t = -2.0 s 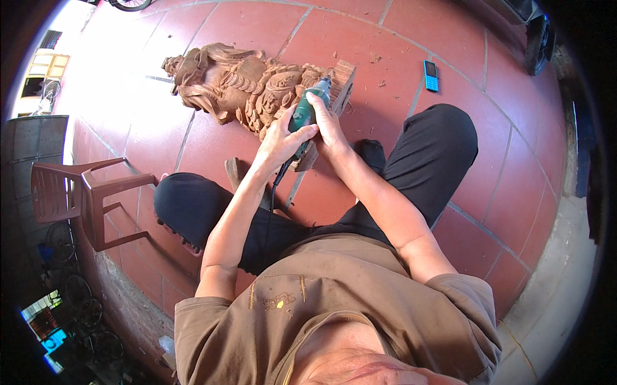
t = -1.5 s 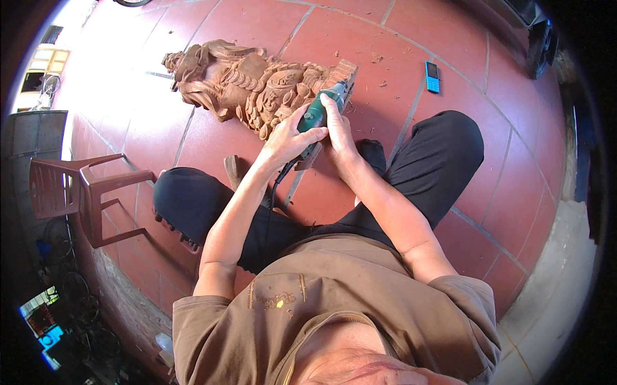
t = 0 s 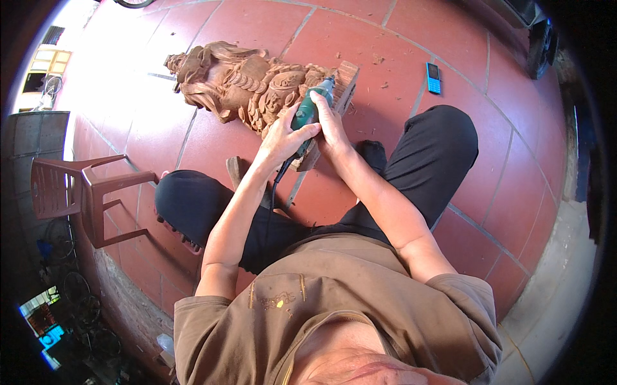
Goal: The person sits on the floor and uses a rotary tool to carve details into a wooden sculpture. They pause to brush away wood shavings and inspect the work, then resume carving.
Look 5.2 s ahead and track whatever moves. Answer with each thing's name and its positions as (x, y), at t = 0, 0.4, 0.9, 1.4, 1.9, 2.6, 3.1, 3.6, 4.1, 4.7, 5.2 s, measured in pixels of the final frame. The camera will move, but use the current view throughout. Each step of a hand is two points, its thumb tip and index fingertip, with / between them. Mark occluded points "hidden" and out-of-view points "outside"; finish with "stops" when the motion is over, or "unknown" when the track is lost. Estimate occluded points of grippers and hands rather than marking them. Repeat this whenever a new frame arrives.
left hand: (315, 127)/(305, 106) (322, 134)/(310, 111) (315, 133)/(305, 112) (323, 135)/(312, 112) (315, 130)/(305, 108) (317, 132)/(307, 110) (321, 132)/(309, 109) (318, 127)/(306, 105) (325, 129)/(312, 106) (316, 125)/(303, 102) (332, 129)/(315, 105)

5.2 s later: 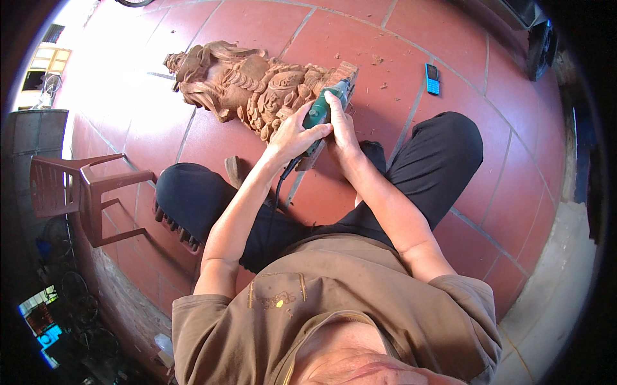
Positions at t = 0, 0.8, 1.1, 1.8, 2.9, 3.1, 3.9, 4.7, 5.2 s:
left hand: (333, 129)/(316, 104) (328, 126)/(311, 102) (329, 127)/(313, 102) (326, 125)/(311, 102) (326, 127)/(313, 102) (323, 128)/(310, 105) (328, 131)/(316, 107) (327, 128)/(315, 104) (319, 122)/(304, 99)

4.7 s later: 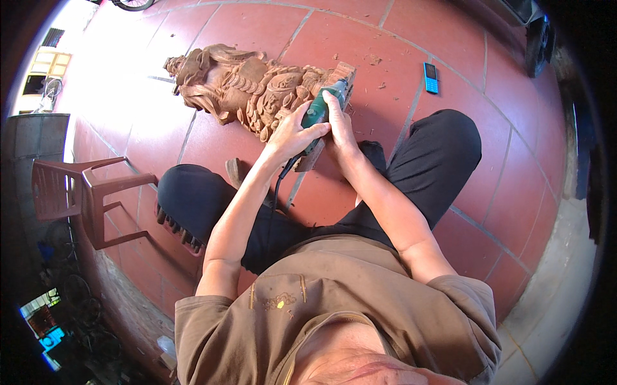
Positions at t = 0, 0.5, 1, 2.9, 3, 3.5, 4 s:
left hand: (327, 127)/(314, 103) (319, 122)/(304, 99) (330, 125)/(310, 100) (325, 127)/(309, 103) (327, 127)/(309, 103) (318, 121)/(301, 99) (318, 123)/(302, 100)

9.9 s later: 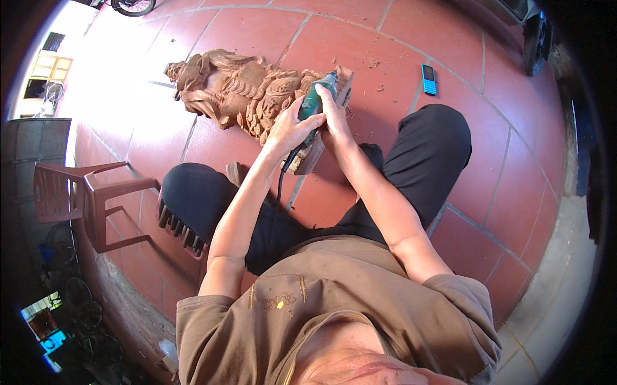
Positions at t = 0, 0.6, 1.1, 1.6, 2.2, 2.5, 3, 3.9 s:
green rotary tool: (312, 103) (316, 103) (312, 103) (311, 104) (320, 106) (313, 104) (313, 104) (299, 106)
left hand: (320, 118)/(305, 98) (325, 120)/(312, 100) (320, 118)/(306, 99) (319, 119)/(304, 99) (330, 123)/(315, 101) (321, 120)/(306, 99) (321, 121)/(307, 99) (310, 122)/(291, 101)
right hand: (321, 86)/(316, 91) (327, 88)/(320, 92) (322, 86)/(315, 92) (321, 87)/(314, 91) (330, 90)/(321, 97) (323, 87)/(316, 92) (322, 87)/(315, 95) (305, 87)/(297, 95)

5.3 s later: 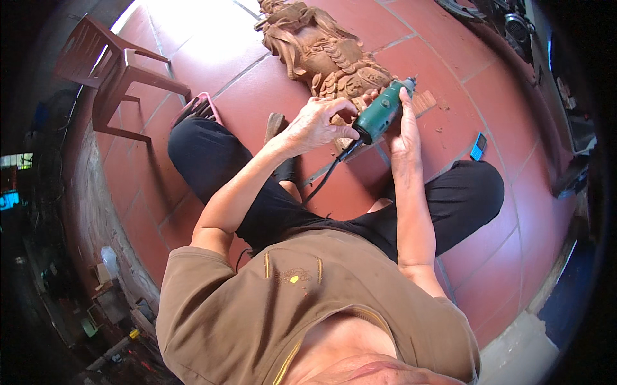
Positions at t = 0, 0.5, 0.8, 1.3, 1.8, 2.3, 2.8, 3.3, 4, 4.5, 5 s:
green rotary tool: (380, 114) (378, 116) (375, 112) (364, 110) (351, 110) (294, 76) (287, 76) (277, 77) (273, 81) (245, 83) (181, 124)
left hand: (356, 137)/(354, 114) (344, 131)/(353, 118) (358, 123)/(354, 98) (368, 137)/(359, 97) (357, 127)/(350, 105) (308, 85)/(299, 73) (304, 78)/(297, 69) (293, 77)/(285, 69) (290, 73)/(285, 65) (257, 69)/(254, 61) (181, 102)/(178, 84)
right hand: (403, 89)/(385, 92) (400, 92)/(383, 93) (388, 94)/(377, 92) (369, 101)/(363, 97) (358, 104)/(344, 94) (329, 136)/(341, 111) (380, 122)/(396, 101) (416, 96)/(434, 87) (402, 113)/(416, 98) (377, 130)/(391, 109) (346, 149)/(352, 123)

